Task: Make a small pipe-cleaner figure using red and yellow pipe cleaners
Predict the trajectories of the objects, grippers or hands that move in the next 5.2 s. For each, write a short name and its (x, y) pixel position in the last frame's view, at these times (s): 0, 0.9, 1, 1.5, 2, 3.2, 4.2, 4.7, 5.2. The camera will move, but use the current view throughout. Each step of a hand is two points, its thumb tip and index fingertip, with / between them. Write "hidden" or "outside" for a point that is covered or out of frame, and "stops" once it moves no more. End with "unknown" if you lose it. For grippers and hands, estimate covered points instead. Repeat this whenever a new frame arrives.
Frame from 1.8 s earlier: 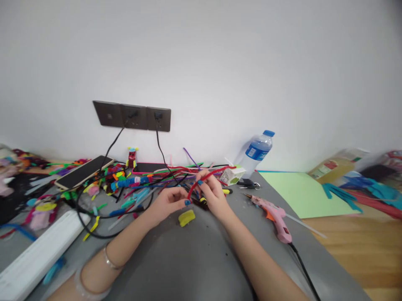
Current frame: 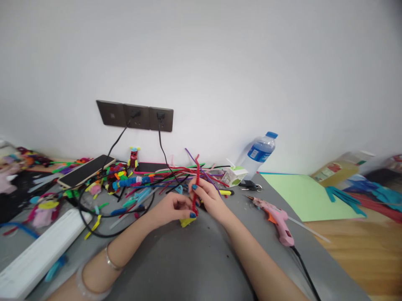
red pipe cleaner: (197, 180) (212, 180) (212, 189) (211, 174) (200, 177) (207, 184) (207, 188) (210, 186) (202, 190)
left hand: (196, 215)/(193, 213) (179, 182)/(175, 185) (179, 183)/(174, 186) (187, 188)/(188, 195) (197, 211)/(187, 212) (179, 183)/(172, 190) (194, 204)/(193, 205) (186, 188)/(183, 196) (178, 181)/(174, 189)
right hand: (192, 186)/(190, 192) (187, 189)/(192, 194) (183, 194)/(189, 200) (205, 173)/(202, 185) (195, 183)/(196, 197) (183, 201)/(190, 198) (200, 175)/(204, 191) (195, 180)/(200, 193) (177, 207)/(179, 210)

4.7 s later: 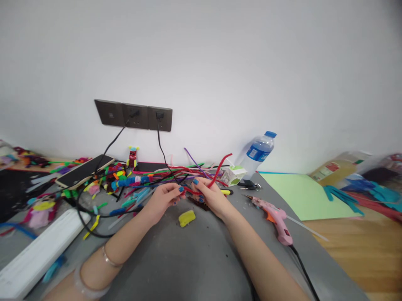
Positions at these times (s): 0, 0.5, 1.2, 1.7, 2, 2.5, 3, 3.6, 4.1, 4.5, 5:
red pipe cleaner: (209, 186) (201, 190) (187, 187) (180, 184) (179, 188) (181, 188) (188, 182) (204, 182) (190, 185) (187, 186) (183, 186)
left hand: (185, 188)/(182, 195) (177, 181)/(174, 189) (178, 182)/(174, 190) (177, 181)/(174, 187) (178, 182)/(175, 188) (181, 185)/(177, 193) (183, 186)/(186, 189) (182, 189)/(190, 185) (184, 188)/(183, 186) (183, 189)/(180, 185) (180, 189)/(187, 180)
right hand: (194, 179)/(200, 193) (176, 207)/(179, 210) (194, 186)/(189, 183) (189, 188)/(182, 190) (183, 194)/(181, 198) (179, 193)/(183, 194) (188, 185)/(191, 186) (204, 184)/(206, 186) (194, 185)/(200, 189) (190, 187)/(197, 190) (186, 196)/(193, 199)

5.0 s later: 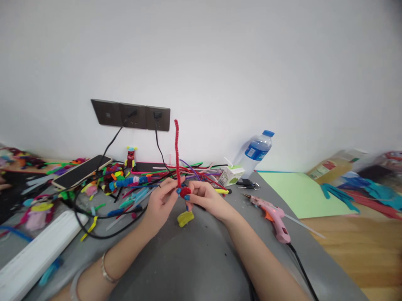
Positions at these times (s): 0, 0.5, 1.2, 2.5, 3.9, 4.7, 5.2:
red pipe cleaner: (181, 186) (182, 182) (190, 193) (179, 188) (183, 188) (182, 189) (186, 190)
left hand: (178, 189)/(186, 180) (182, 190)/(186, 183) (189, 206)/(190, 206) (175, 182)/(174, 178) (180, 185)/(177, 185) (178, 185)/(177, 181) (182, 188)/(182, 184)
right hand: (184, 196)/(191, 199) (181, 196)/(190, 198) (189, 182)/(183, 182) (184, 191)/(179, 188) (184, 186)/(187, 186) (184, 187)/(187, 189) (183, 188)/(186, 190)

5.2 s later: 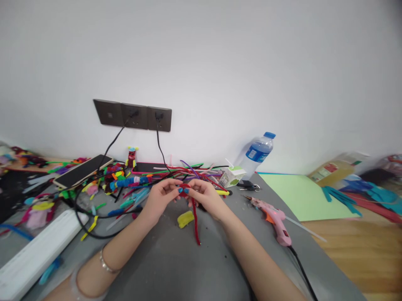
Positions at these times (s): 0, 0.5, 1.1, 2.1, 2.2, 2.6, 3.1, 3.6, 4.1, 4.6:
red pipe cleaner: (187, 191) (190, 195) (186, 190) (181, 190) (181, 187) (194, 173) (184, 184) (183, 188) (185, 193) (190, 203)
left hand: (183, 188)/(183, 184) (184, 189)/(182, 191) (182, 185)/(178, 188) (183, 187)/(182, 190) (178, 181)/(181, 188) (183, 191)/(184, 187) (177, 182)/(178, 182) (181, 188)/(177, 194) (185, 192)/(180, 197) (189, 204)/(184, 208)
right hand: (183, 188)/(187, 191) (185, 185)/(187, 193) (187, 185)/(190, 192) (181, 191)/(186, 193) (183, 189)/(189, 192) (197, 177)/(199, 181) (185, 187)/(191, 191) (183, 191)/(190, 196) (187, 183)/(192, 192) (186, 188)/(185, 192)

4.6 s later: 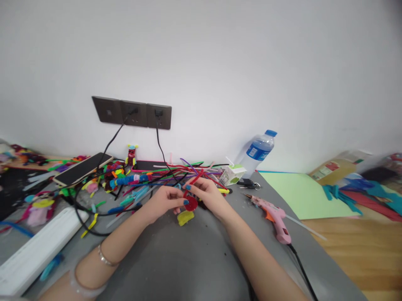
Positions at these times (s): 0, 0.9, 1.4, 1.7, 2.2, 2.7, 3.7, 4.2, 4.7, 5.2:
red pipe cleaner: (190, 201) (185, 191) (183, 190) (185, 193) (185, 193) (185, 191) (197, 171) (192, 176) (170, 217) (169, 216)
left hand: (189, 202)/(184, 206) (183, 190)/(178, 195) (181, 187)/(175, 191) (183, 190)/(178, 194) (185, 189)/(179, 192) (184, 189)/(179, 192) (187, 219)/(185, 215) (186, 197)/(189, 194) (182, 186)/(182, 186) (176, 182)/(179, 181)
right hand: (185, 186)/(185, 190) (188, 183)/(190, 184) (194, 177)/(186, 187) (188, 190)/(189, 189) (188, 192)/(188, 191) (187, 188)/(190, 189) (202, 173)/(203, 173) (197, 176)/(199, 175) (184, 188)/(185, 187) (174, 219)/(174, 213)

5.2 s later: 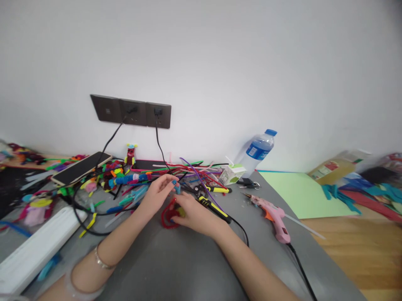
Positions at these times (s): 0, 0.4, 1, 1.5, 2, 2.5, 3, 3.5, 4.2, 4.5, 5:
red pipe cleaner: (168, 216) (180, 188) (183, 188) (182, 190) (184, 185) (177, 191) (178, 185) (200, 170) (198, 175) (189, 190) (184, 192)
folded yellow pipe-cleaner piece: (181, 212) (181, 212) (181, 212) (181, 212) (181, 212) (181, 212) (181, 212) (182, 209) (181, 201) (176, 189) (176, 189)
left hand: (176, 182)/(178, 181) (177, 183)/(177, 180) (185, 192)/(181, 188) (185, 192)/(182, 190) (183, 188)/(179, 190) (180, 183)/(176, 185) (181, 185)/(182, 184) (187, 220)/(192, 206) (180, 205)/(186, 202) (180, 192)/(181, 182) (178, 192)/(180, 184)
right hand: (174, 218)/(173, 213) (181, 190)/(182, 183) (182, 187)/(187, 184) (183, 187)/(186, 183) (187, 183)/(188, 182) (182, 190)/(184, 189) (180, 187)/(184, 190) (203, 173)/(199, 172) (199, 177)/(195, 175) (191, 190)/(188, 190) (186, 191)/(187, 196)

